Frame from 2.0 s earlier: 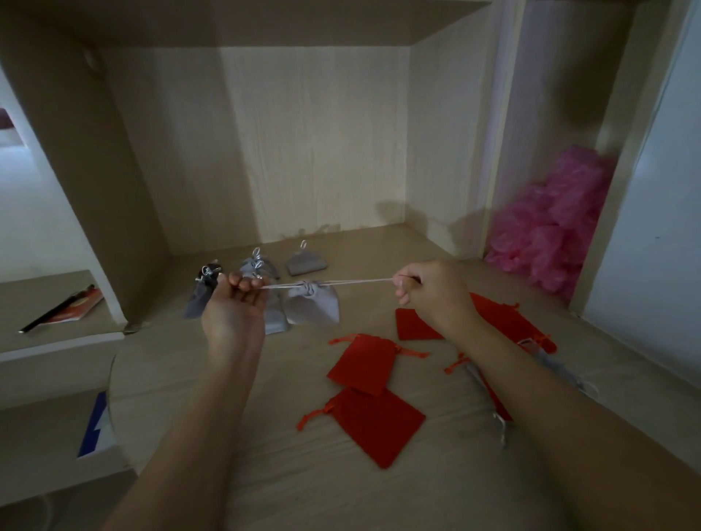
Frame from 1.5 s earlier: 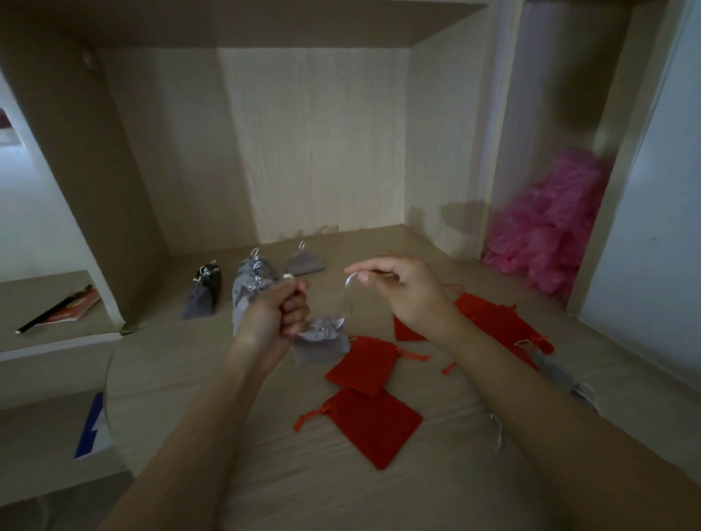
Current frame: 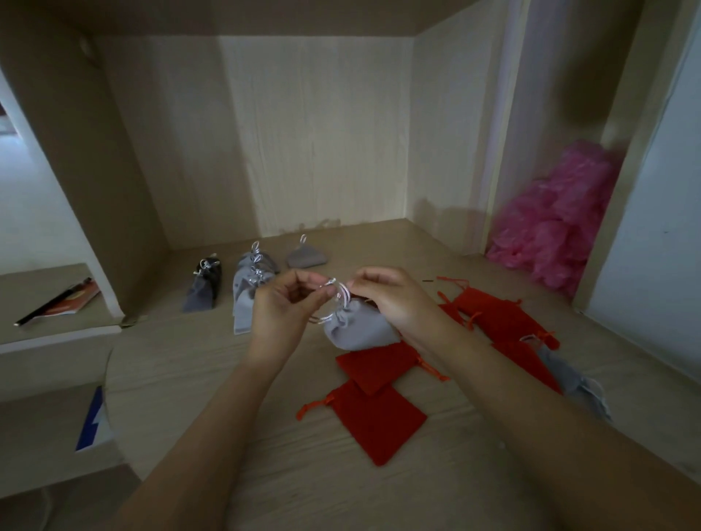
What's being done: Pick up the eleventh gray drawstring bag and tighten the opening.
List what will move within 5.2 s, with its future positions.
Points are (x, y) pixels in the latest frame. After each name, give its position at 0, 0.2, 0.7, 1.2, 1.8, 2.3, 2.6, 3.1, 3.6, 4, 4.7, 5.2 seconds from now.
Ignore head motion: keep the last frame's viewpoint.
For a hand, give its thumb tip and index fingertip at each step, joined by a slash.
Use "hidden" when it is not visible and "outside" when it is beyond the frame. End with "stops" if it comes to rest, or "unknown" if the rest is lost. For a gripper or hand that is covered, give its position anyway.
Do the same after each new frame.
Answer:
gray drawstring bag: (359, 327) (354, 342) (362, 303) (378, 300) (374, 317) (345, 291) (363, 316) (376, 328) (356, 331) (345, 342) (341, 336) (353, 349)
left hand: (333, 291)/(329, 285) (336, 291)/(334, 286) (328, 280)/(322, 290) (340, 294)/(330, 304) (345, 300)/(356, 309) (338, 285)/(349, 291) (331, 286)/(348, 295) (350, 296)/(354, 312) (340, 281)/(343, 305) (335, 277)/(346, 302) (337, 281)/(347, 290) (347, 306)/(351, 296)
right hand: (343, 285)/(342, 291) (336, 303)/(332, 282) (402, 266)/(399, 267) (417, 253)/(413, 251) (373, 300)/(369, 282) (352, 303)/(365, 311) (353, 299)/(343, 298) (345, 289)/(345, 288) (336, 293)/(339, 277) (338, 301)/(344, 284) (335, 304)/(335, 303) (352, 305)/(346, 312)

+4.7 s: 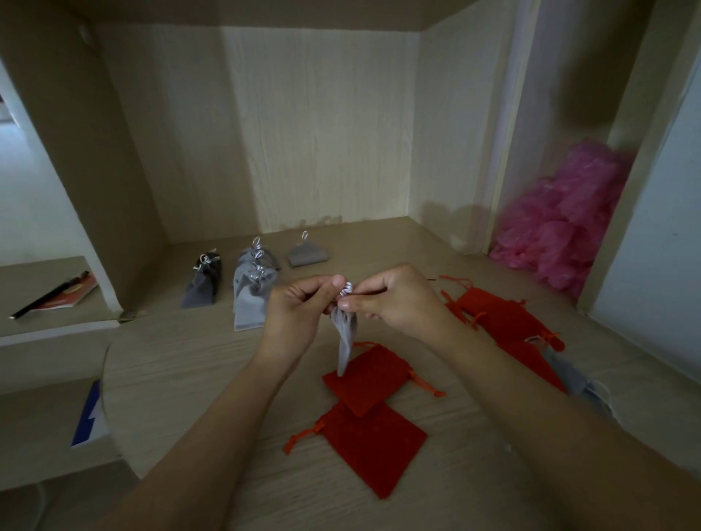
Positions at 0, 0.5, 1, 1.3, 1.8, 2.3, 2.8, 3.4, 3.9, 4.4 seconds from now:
gray drawstring bag: (345, 334) (357, 349) (361, 328) (366, 331) (373, 304) (350, 296) (352, 300) (361, 298) stops
left hand: (341, 279)/(352, 288) (352, 304)/(356, 294) (345, 287)/(341, 290) (348, 287)/(344, 287) (351, 285)/(343, 284) (334, 279)/(330, 275) (336, 284)/(329, 275) (342, 287)/(350, 290) (347, 298)/(354, 304) (348, 300)/(352, 301)
right hand: (339, 302)/(339, 300) (356, 303)/(350, 310) (370, 257)/(359, 293) (354, 287)/(356, 291) (370, 270)/(367, 270) (360, 273)/(360, 263) (363, 267)/(360, 265) (365, 266)/(363, 267) (364, 268)/(362, 269) (370, 272)/(366, 273)

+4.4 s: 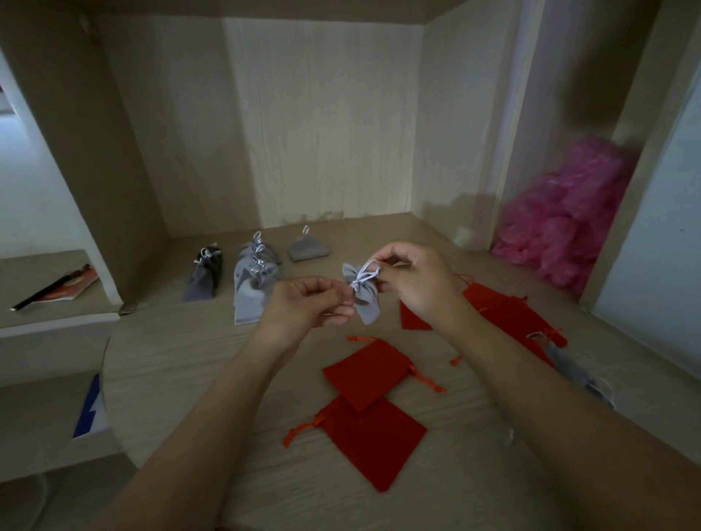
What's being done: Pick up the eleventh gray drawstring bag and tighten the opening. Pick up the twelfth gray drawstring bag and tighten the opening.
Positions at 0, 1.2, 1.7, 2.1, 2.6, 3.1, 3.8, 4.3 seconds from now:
gray drawstring bag: (363, 292) (360, 290) (356, 269) (360, 295) (325, 261) (315, 251) (310, 253) (310, 253)
left hand: (348, 293)/(353, 294) (348, 263)/(357, 284) (366, 286)/(364, 301) (350, 286)/(346, 266) (305, 258)/(306, 266) (298, 247)/(299, 257) (402, 328)/(400, 318) (436, 382)/(428, 346)
right hand: (371, 265)/(367, 267) (370, 265)/(369, 267) (378, 267)/(376, 270) (377, 268)/(376, 269) (404, 293)/(401, 276) (389, 302)/(393, 289) (418, 279)/(419, 287) (570, 358)/(588, 357)

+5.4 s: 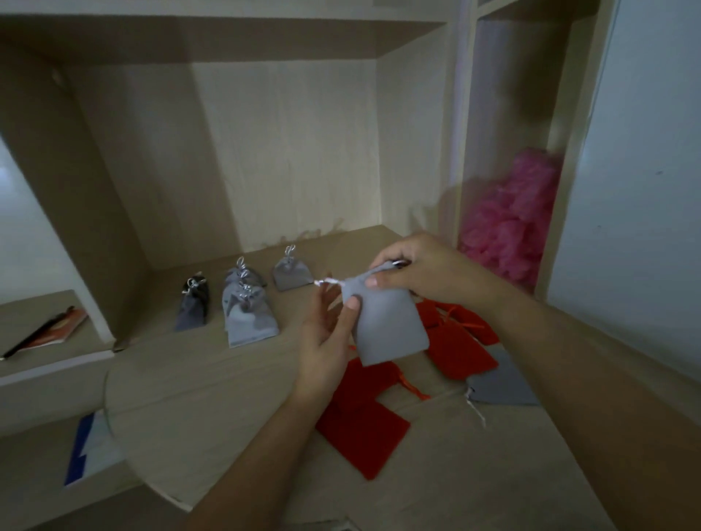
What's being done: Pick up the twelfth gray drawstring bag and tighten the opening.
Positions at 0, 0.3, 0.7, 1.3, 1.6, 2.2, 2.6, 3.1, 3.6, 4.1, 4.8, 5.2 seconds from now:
gray drawstring bag: (386, 319) (368, 328) (346, 327) (323, 298) (322, 344) (336, 379) (335, 373) (354, 335) (345, 351) (357, 312) (373, 319) (332, 305)
left hand: (352, 298)/(355, 281) (320, 289)/(344, 297) (295, 293)/(305, 294) (254, 298)/(255, 293) (270, 289)/(276, 289) (340, 323)/(355, 332) (338, 317)/(355, 324) (333, 307)/(331, 299) (328, 305)/(327, 301) (326, 294)/(335, 305) (353, 335)/(350, 342) (334, 308)/(343, 316)
right hand: (365, 281)/(365, 280) (344, 292)/(343, 289) (359, 278)/(339, 277) (370, 266)/(359, 263) (359, 283)/(353, 277) (333, 308)/(327, 308) (327, 301)/(324, 299) (335, 299)/(332, 306) (327, 310)/(319, 298) (383, 271)/(378, 275) (364, 256)/(361, 278) (350, 319)/(355, 306)

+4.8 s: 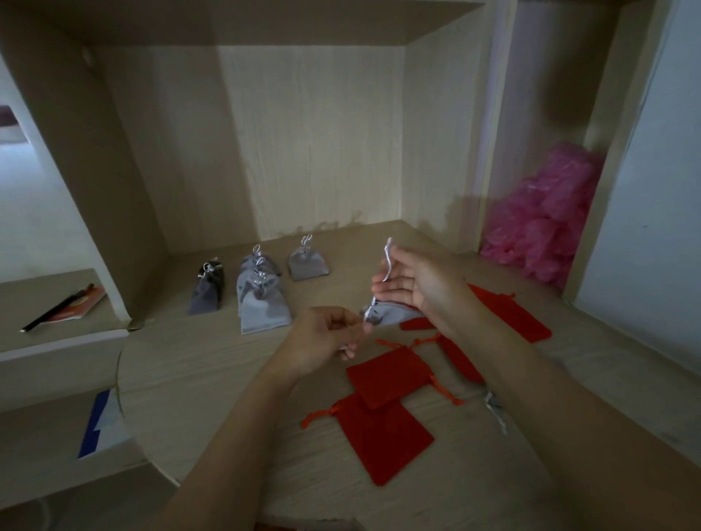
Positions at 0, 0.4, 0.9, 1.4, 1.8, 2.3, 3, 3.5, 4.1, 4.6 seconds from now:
gray drawstring bag: (390, 313) (348, 296) (345, 333) (373, 332) (372, 324) (367, 333) (353, 329) (354, 342) (347, 331) (358, 337)
left hand: (368, 329)/(365, 335) (351, 298)/(360, 307) (344, 288)/(353, 304) (346, 298)/(355, 313) (350, 293)/(359, 308) (340, 283)/(352, 300) (343, 284)/(353, 297) (352, 292)/(356, 301) (341, 292)/(343, 285) (348, 289)/(346, 286)
right hand: (385, 247)/(380, 269) (366, 312)/(372, 298) (356, 317)/(365, 325) (355, 299)/(350, 303) (347, 296)/(350, 294) (344, 294)/(347, 286) (341, 312)/(344, 304) (346, 305)/(343, 301) (357, 285)/(360, 306) (351, 285)/(359, 294)

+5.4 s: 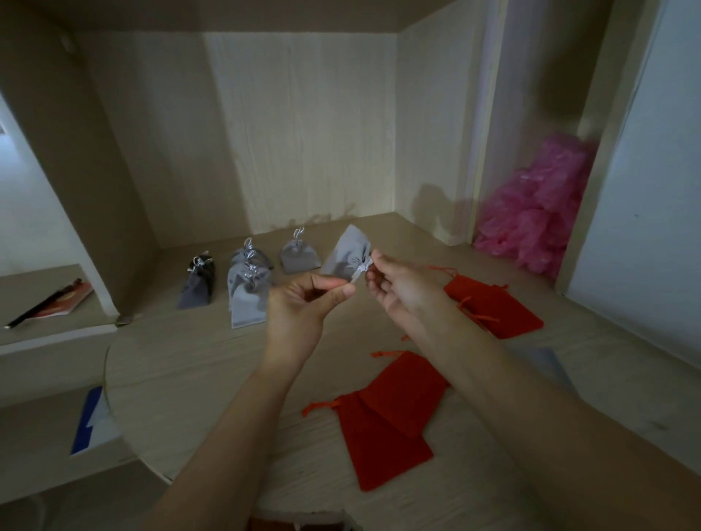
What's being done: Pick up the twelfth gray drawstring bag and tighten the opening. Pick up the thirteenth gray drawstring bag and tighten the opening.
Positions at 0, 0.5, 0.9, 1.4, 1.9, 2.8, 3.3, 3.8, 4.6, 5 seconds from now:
gray drawstring bag: (348, 255) (358, 281) (362, 301) (307, 251) (311, 260) (303, 250) stops
gray drawstring bag: (545, 366) (545, 366) (545, 366) (545, 366) (545, 366) (528, 379) (522, 292) (404, 243) (347, 287) (351, 293)
left hand: (352, 288)/(348, 284) (367, 293)/(362, 289) (350, 291)/(342, 293) (294, 243)/(287, 260) (301, 245)/(290, 247) (430, 401)/(417, 347) (413, 331)/(410, 334) (367, 250)/(401, 264) (314, 251)/(333, 254) (307, 254)/(316, 254)
right hand: (369, 254)/(366, 258) (361, 256)/(359, 267) (371, 261)/(370, 269) (393, 296)/(393, 289) (395, 299)/(393, 295) (518, 362)/(539, 350) (518, 248)/(532, 256) (408, 226)/(417, 209) (361, 244)/(361, 246) (375, 237)/(367, 237)

